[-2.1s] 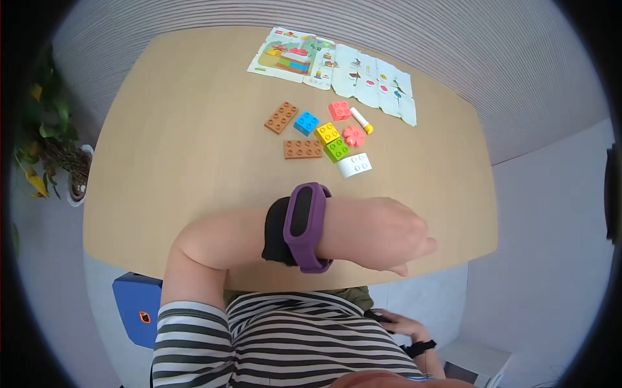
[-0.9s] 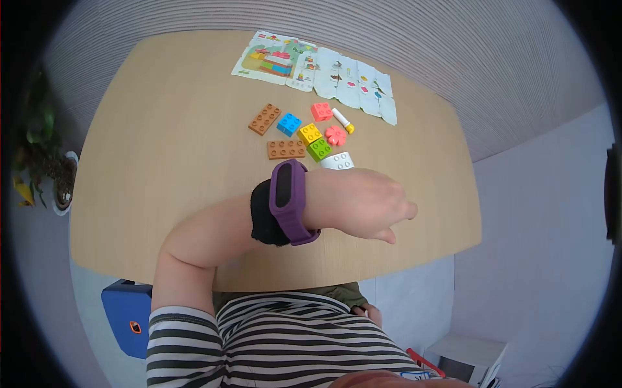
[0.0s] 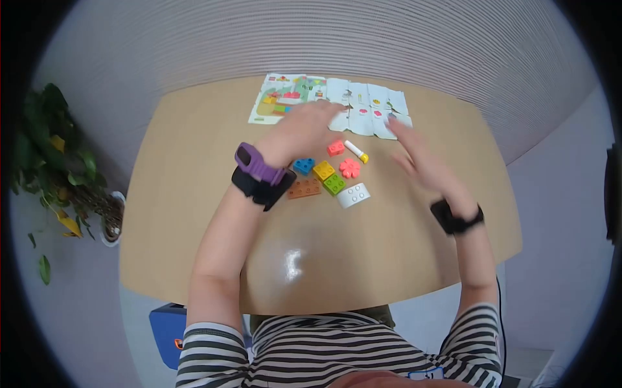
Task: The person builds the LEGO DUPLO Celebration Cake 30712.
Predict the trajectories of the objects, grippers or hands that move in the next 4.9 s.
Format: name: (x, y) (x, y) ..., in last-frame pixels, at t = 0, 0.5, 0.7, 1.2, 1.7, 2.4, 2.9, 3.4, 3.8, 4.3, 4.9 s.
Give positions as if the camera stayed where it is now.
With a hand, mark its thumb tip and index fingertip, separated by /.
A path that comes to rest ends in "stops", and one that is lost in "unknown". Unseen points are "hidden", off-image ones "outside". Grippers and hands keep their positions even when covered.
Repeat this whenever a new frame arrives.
left hand: (339, 137)/(341, 108) (273, 92)/(257, 75) (268, 90)/(253, 73) (272, 90)/(258, 71) unknown
right hand: (393, 154)/(390, 125) (349, 95)/(356, 73) (354, 90)/(362, 67) (354, 88)/(361, 65) unknown

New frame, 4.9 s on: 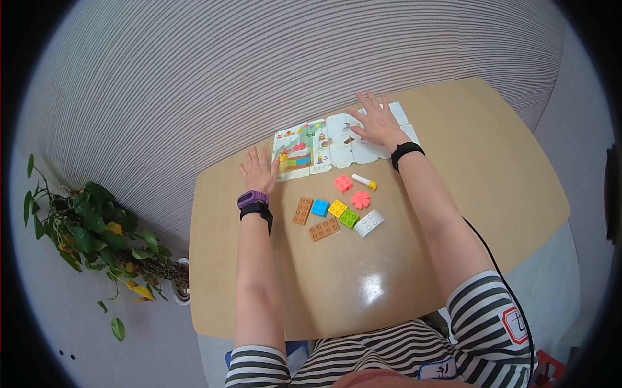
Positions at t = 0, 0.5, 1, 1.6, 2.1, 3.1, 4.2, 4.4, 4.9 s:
brown 2x4 plate: (325, 229) (325, 229) (325, 229) (325, 229) (325, 229) (325, 229) (332, 233) (333, 245) (335, 257)

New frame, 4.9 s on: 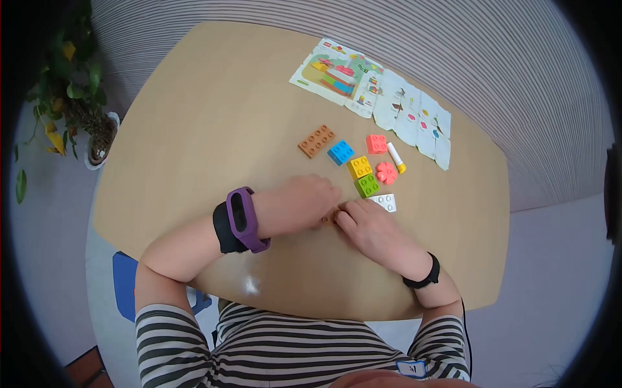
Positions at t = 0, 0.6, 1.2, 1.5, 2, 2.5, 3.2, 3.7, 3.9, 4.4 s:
brown 2x4 plate: (326, 219) (336, 215) (336, 209) (336, 210) hidden hidden hidden hidden hidden (328, 199)
green 2x2 brick: (367, 185) (367, 185) (366, 185) (368, 186) (329, 212) (331, 211) (334, 211) (330, 205) (330, 204) (323, 200)
left hand: (316, 223)/(321, 204) (320, 220)/(322, 202) (323, 219)/(324, 198) (321, 222)/(323, 198) (318, 226)/(320, 195) (320, 220)/(317, 203) (324, 219)/(326, 204) (319, 214)/(323, 199) (316, 212)/(320, 199) (309, 202)/(313, 189)
right hand: (347, 227)/(344, 220) (362, 218)/(360, 212) (378, 197)/(375, 183) (378, 200)/(372, 174) (340, 223)/(333, 201) (347, 219)/(352, 212) (351, 215)/(353, 212) (348, 217)/(349, 212) (350, 215)/(349, 207) (344, 166)/(338, 150)

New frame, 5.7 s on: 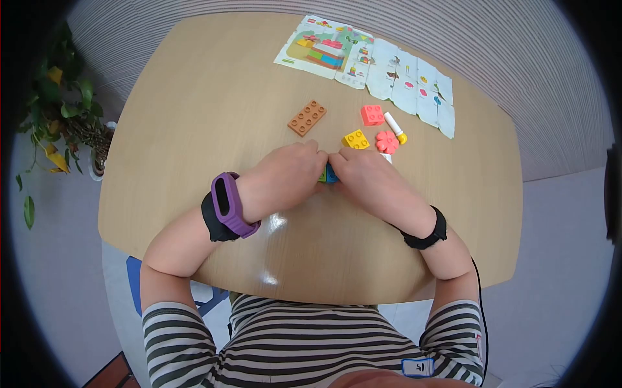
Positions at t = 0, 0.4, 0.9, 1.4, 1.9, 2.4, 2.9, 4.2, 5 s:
brown 2x4 plate: (307, 117) (307, 117) (305, 122) (341, 145) (328, 174) (324, 176) (331, 171) hidden hidden
white rounded brick: (386, 158) (386, 158) (386, 158) (386, 158) (386, 158) (386, 158) hidden (335, 165) (330, 166)
left hand: (318, 186)/(314, 167) (318, 188)/(313, 169) (316, 191)/(311, 171) (308, 181)/(300, 144) (312, 186)/(309, 168) (313, 182)/(306, 172) (313, 180)/(318, 159) (318, 176)/(323, 152) (308, 177)/(310, 157)
right hand: (337, 185)/(339, 169) (337, 188)/(335, 167) (315, 118)/(306, 113) (355, 157)/(349, 136) (344, 189)/(337, 163) (339, 194)/(339, 177) (345, 180)/(349, 160) (351, 183)/(348, 161) (347, 183)/(341, 156)

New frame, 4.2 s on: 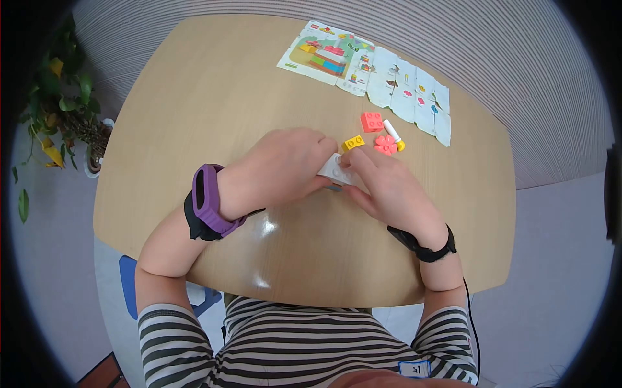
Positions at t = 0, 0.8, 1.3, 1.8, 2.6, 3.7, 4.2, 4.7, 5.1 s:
white rounded brick: (337, 170) (332, 171) (332, 170) (333, 167) (333, 155) (320, 154) stops
coral 2x2 brick: (371, 121) (371, 121) (371, 121) (371, 121) (367, 106) (339, 150) stops
left hand: (320, 180)/(326, 157) (310, 180)/(312, 162) (312, 182)/(314, 164) (306, 176)/(308, 159) (319, 173)/(325, 144) (329, 165)/(326, 139) stops
right hand: (352, 188)/(350, 166) (347, 187)/(343, 161) (349, 187)/(348, 164) (367, 173)/(364, 149) (372, 117)/(370, 94) (347, 164)/(341, 138) stops

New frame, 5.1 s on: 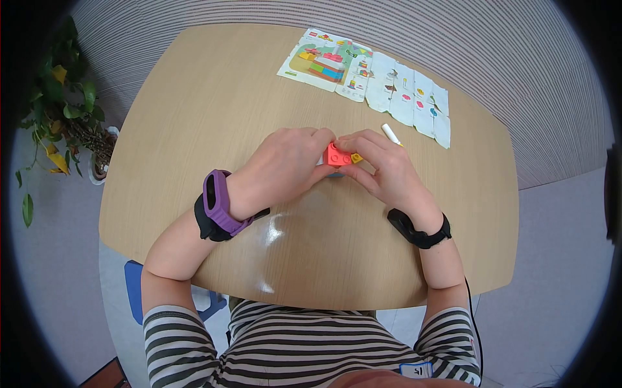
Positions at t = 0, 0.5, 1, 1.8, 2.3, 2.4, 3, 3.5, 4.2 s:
white rounded brick: (321, 160) (320, 160) (321, 160) (321, 161) (321, 161) (318, 162) (318, 162) (326, 165) (338, 168)
left hand: (329, 168)/(327, 145) (330, 168)/(326, 146) (329, 168)/(326, 146) (335, 166)/(325, 149) (331, 170)/(325, 148) (324, 172)/(322, 147) (317, 174)/(316, 153) (325, 169)/(317, 150) (319, 171)/(315, 148)
right hand: (344, 168)/(341, 147) (343, 169)/(342, 147) (342, 169)/(342, 147) (342, 169)/(342, 148) (342, 169)/(342, 148) (342, 168)/(342, 147) (341, 169)/(342, 153) (334, 167)/(336, 150) (374, 162)/(365, 147)

